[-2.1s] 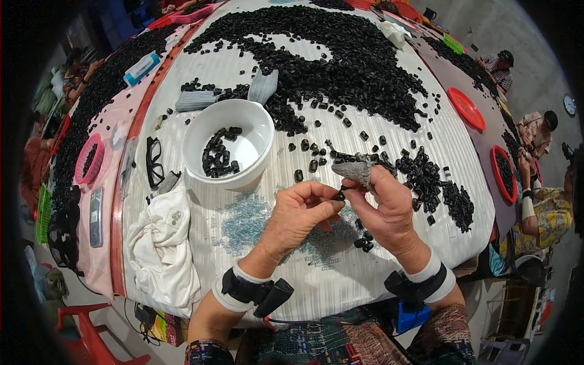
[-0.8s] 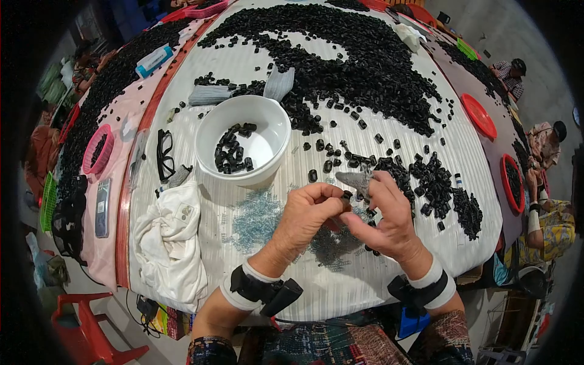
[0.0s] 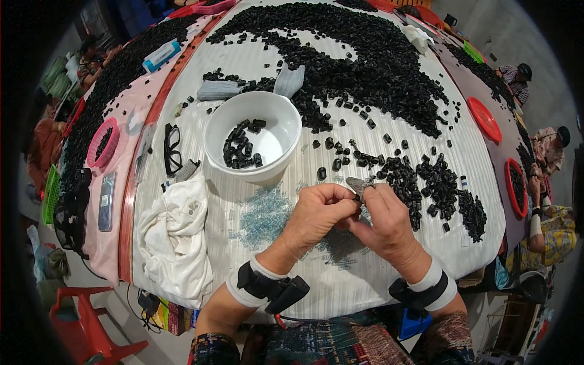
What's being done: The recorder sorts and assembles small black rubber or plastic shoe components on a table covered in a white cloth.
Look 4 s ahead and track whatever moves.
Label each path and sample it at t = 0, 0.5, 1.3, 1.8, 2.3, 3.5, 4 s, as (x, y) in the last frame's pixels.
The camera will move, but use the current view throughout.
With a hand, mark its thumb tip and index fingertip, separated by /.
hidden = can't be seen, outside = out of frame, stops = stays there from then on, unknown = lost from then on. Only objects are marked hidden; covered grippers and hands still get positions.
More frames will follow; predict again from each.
left hand: (354, 204)/(355, 204) (352, 199)/(355, 201) (361, 202)/(363, 203) (299, 145)/(295, 145) (260, 133)/(270, 125) (315, 166)/(318, 166) (328, 176)/(330, 175)
right hand: (353, 219)/(363, 194) (360, 209)/(370, 198) (366, 210)/(376, 205) (390, 198)/(398, 196) (385, 207)/(389, 199) (351, 241)/(344, 231) (373, 203)/(369, 194)

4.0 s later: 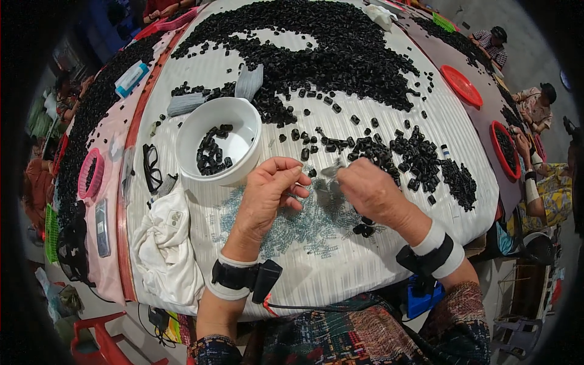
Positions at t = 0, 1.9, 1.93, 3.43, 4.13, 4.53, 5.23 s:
left hand: (296, 167)/(299, 165) (304, 172)/(305, 167) (304, 171)/(306, 167) (307, 176)/(305, 171) stops
right hand: (348, 187)/(342, 178) (340, 165)/(326, 156) (342, 164)/(329, 154) (350, 171)/(340, 161) (352, 193)/(347, 187) (374, 177)/(368, 170) (334, 169)/(323, 158)

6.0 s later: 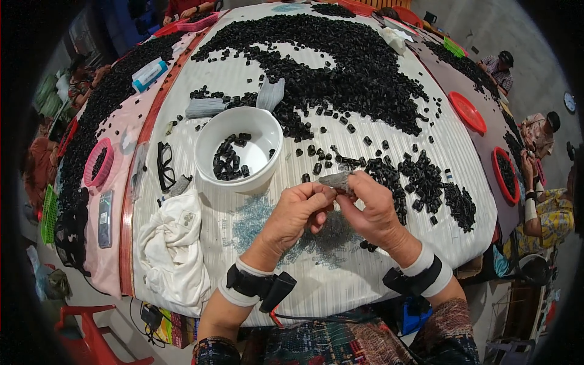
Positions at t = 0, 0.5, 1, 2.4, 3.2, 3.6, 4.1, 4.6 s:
small black plastic cap: (330, 193) (330, 195) (336, 196) (325, 181) (319, 179) (320, 179) (319, 179) (325, 185)
left hand: (330, 190)/(334, 198) (327, 194)/(333, 188) (333, 203)/(333, 193) (321, 188)/(321, 181) (316, 184)/(317, 179) (318, 185)/(318, 179) (316, 185)/(316, 180) (323, 190)/(322, 184)
right hand: (344, 199)/(341, 184) (351, 194)/(354, 186) (357, 197)/(357, 189) (390, 176)/(388, 164) (386, 181)/(382, 175) (377, 181)/(372, 174) (380, 179)/(374, 173) (367, 177)/(363, 172)

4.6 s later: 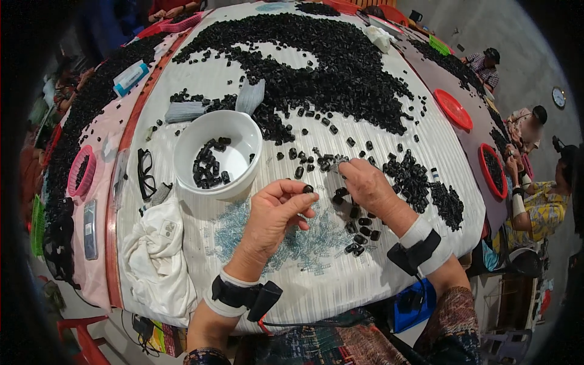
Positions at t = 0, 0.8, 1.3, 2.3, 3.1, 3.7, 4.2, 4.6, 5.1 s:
small black plastic cap: (308, 189) (319, 196) (318, 195) (317, 203) hidden hidden (307, 186) (239, 155) (226, 156)
left hand: (305, 195)/(304, 188) (317, 204)/(316, 196) (316, 201)/(317, 196) (312, 203)/(313, 203) (305, 207)/(308, 208) (306, 205)/(308, 208) (308, 194)/(310, 193) (241, 159)/(242, 161) (257, 164)/(265, 161)
right hand: (351, 179)/(346, 174) (331, 192)/(334, 184) (329, 195)/(333, 189) (314, 218)/(323, 201) (311, 220)/(319, 207) (314, 218)/(323, 209) (327, 203)/(335, 181) (355, 187)/(354, 179) (350, 190)/(339, 181)

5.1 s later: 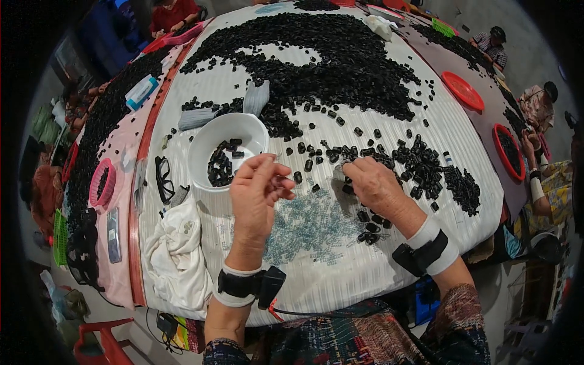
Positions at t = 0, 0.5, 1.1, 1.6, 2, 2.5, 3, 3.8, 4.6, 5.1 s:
small black plastic cap: hidden (317, 181) (309, 176) (316, 180) (315, 181) (316, 180) (309, 173) (302, 171) (307, 173) (320, 179)
left hand: (264, 161)/(272, 157) (308, 178)/(311, 175) (308, 181)/(308, 170) (317, 187)/(315, 180) (319, 187)/(316, 183) (316, 186)/(316, 179) (307, 180)/(308, 173) (300, 176)/(299, 170) (305, 178)/(305, 172) (317, 186)/(316, 178)
right hand: (361, 180)/(349, 172) (329, 186)/(325, 170) (339, 181)/(330, 167) (330, 179)/(324, 169) (330, 185)/(327, 179) (334, 183)/(328, 175) (355, 194)/(348, 189) (322, 191)/(317, 180) (324, 191)/(320, 180) (334, 172)/(331, 159)

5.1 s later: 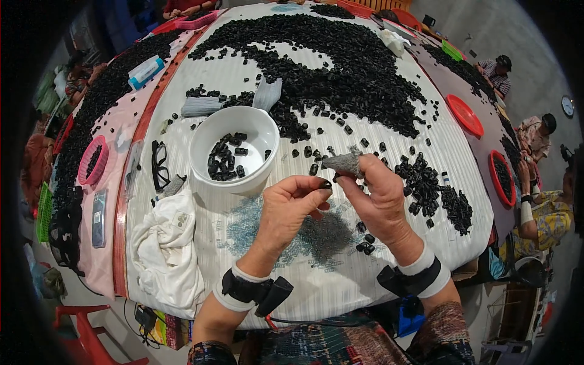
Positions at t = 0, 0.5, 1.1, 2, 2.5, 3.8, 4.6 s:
small black plastic cap: (327, 185) (327, 188) (325, 191) (331, 200) stops
left hand: (324, 191)/(323, 183) (325, 196)/(324, 187) (322, 196)/(321, 193) (325, 201)/(326, 202) (327, 199)/(328, 203) (330, 203)/(331, 205) (332, 205)/(332, 205)
right hand: (344, 179)/(344, 166) (340, 185)/(342, 177) (337, 198)/(337, 186) (327, 214)/(338, 199) (334, 210)/(342, 200) (335, 214)/(344, 203) (343, 199)/(344, 192)

